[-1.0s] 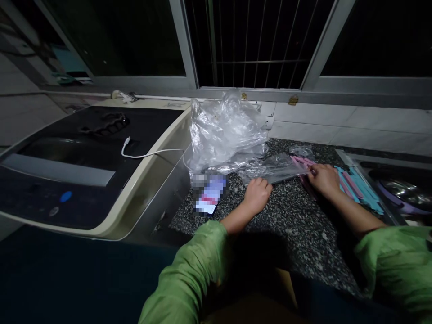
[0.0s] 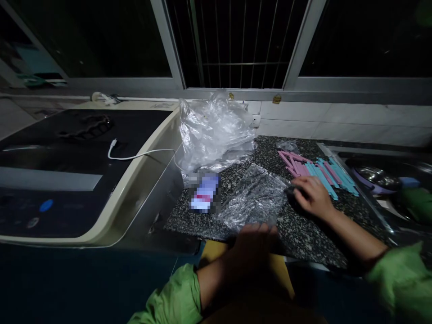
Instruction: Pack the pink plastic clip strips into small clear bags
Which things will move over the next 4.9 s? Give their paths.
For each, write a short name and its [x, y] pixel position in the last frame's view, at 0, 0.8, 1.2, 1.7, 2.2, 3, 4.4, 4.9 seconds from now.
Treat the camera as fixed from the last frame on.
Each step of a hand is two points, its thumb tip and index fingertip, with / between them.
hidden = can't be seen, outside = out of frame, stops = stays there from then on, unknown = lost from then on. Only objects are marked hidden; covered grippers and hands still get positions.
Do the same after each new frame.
small clear plastic bag: [254, 200] [267, 208] [272, 211] [269, 198] [268, 191] [265, 196] stops
left hand: [269, 241]/[273, 230] [241, 225]/[247, 209] [240, 239]/[254, 225] [252, 193]/[252, 198] unknown
right hand: [293, 191]/[288, 183] [299, 235]/[293, 236] [303, 230]/[302, 232] [293, 226]/[284, 217] [290, 207]/[291, 215] [292, 202]/[298, 207] [292, 210]/[293, 212] [239, 215]/[240, 216]

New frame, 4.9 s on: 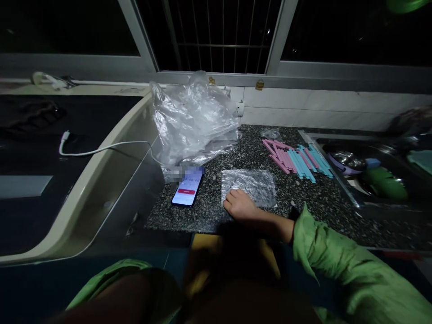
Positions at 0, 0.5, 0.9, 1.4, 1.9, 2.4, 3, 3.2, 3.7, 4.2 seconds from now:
small clear plastic bag: [250, 187] [238, 202] [238, 203] [240, 201] [240, 193] [239, 191] [237, 192] [237, 192] [239, 190] [230, 187]
right hand: [225, 206]/[227, 207] [258, 230]/[258, 232] [261, 228]/[256, 224] [265, 214]/[258, 206] [259, 200]/[258, 203] [258, 200]/[261, 205] [255, 199]/[256, 202] [256, 205]/[257, 203] [259, 198]/[258, 195] [249, 187]/[248, 190]

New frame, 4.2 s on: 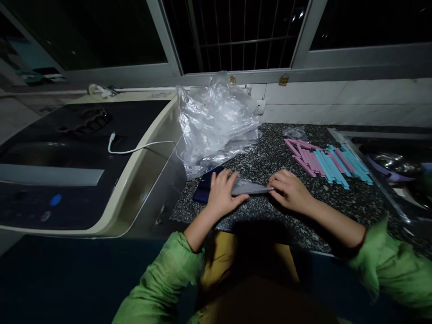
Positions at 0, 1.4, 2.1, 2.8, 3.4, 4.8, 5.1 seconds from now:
small clear plastic bag: [248, 187] [265, 188] [255, 171] [267, 195] [260, 188] [255, 198] [256, 199]
left hand: [247, 194]/[239, 174] [259, 167]/[258, 172] [284, 194]/[283, 186] [263, 184]/[256, 175] [258, 175]/[255, 180] [258, 179]/[255, 181] [258, 179]/[257, 181]
right hand: [269, 189]/[268, 191] [278, 189]/[278, 189] [265, 170]/[270, 173] [278, 176]/[280, 180] [304, 165]/[309, 166] [268, 183]/[266, 186] [270, 184]/[269, 191]

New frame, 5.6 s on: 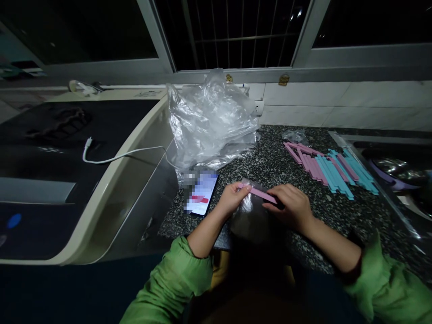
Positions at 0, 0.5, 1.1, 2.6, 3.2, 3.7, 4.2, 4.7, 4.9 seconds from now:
pink plastic clip strip: [262, 194] [257, 191] [258, 193] [254, 189] [255, 187] [257, 184] [260, 184] [263, 185] [265, 185]
left hand: [254, 186]/[250, 193] [262, 197]/[256, 193] [246, 179]/[246, 195] [240, 176]/[243, 190] [239, 173]/[246, 188] [238, 174]/[244, 189] [237, 173]/[243, 188] stops
right hand: [264, 200]/[266, 194] [265, 194]/[265, 193] [265, 199]/[265, 198] [264, 194]/[261, 192] [265, 192]/[262, 189] [267, 190]/[264, 187] [270, 188]/[266, 185] [273, 186]/[272, 183] [274, 185]/[274, 185]

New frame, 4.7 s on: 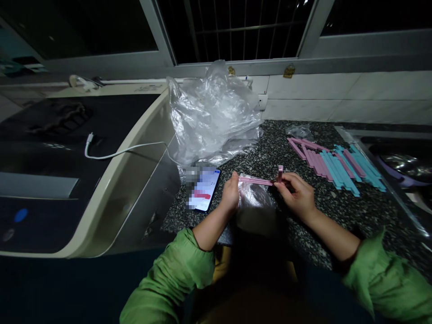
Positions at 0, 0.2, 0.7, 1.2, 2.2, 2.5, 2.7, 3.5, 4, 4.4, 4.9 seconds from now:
small clear plastic bag: [257, 207] [257, 207] [256, 207] [256, 207] [255, 205] [251, 205] [242, 199] [251, 202] [254, 205] stops
pink plastic clip strip: [266, 181] [269, 181] [275, 181] [277, 181] [278, 183] [278, 184] [281, 183] [279, 184] [282, 186] [281, 187] [279, 188]
left hand: [236, 168]/[244, 184] [236, 168]/[244, 183] [235, 168]/[243, 182] [235, 169]/[242, 182] [237, 168]/[243, 184] [239, 170]/[243, 183] [235, 171]/[233, 180] [247, 175]/[245, 178] [251, 176]/[248, 181] [254, 176]/[249, 182] [255, 178]/[248, 183]

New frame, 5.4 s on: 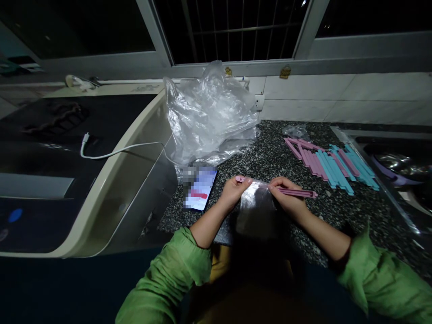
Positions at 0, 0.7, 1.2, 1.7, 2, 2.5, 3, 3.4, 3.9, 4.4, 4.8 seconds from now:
small clear plastic bag: [257, 209] [252, 200] [251, 200] [251, 203] [251, 205] [250, 205] [250, 205] [249, 209] [250, 215] [250, 215] [256, 206]
pink plastic clip strip: [275, 188] [274, 180] [272, 178] [258, 180] [255, 179] [254, 179] [254, 179] [255, 184] [258, 188] [258, 188] [263, 180]
left hand: [255, 179]/[248, 184] [246, 176]/[242, 180] [248, 176]/[242, 182] [248, 177]/[244, 182] [249, 178]/[246, 180] [249, 180]/[248, 179] [249, 179]/[247, 179] [252, 178]/[247, 184] [256, 183]/[251, 186] [254, 182]/[250, 188] [259, 187]/[251, 195]
right hand: [268, 185]/[271, 188] [272, 185]/[276, 178] [273, 186]/[272, 182] [271, 187]/[267, 183] [270, 187]/[265, 183] [269, 187]/[264, 183] [269, 187]/[265, 183] [267, 189]/[267, 179] [262, 193]/[263, 196] [262, 192]/[263, 196] [269, 185]/[269, 188]

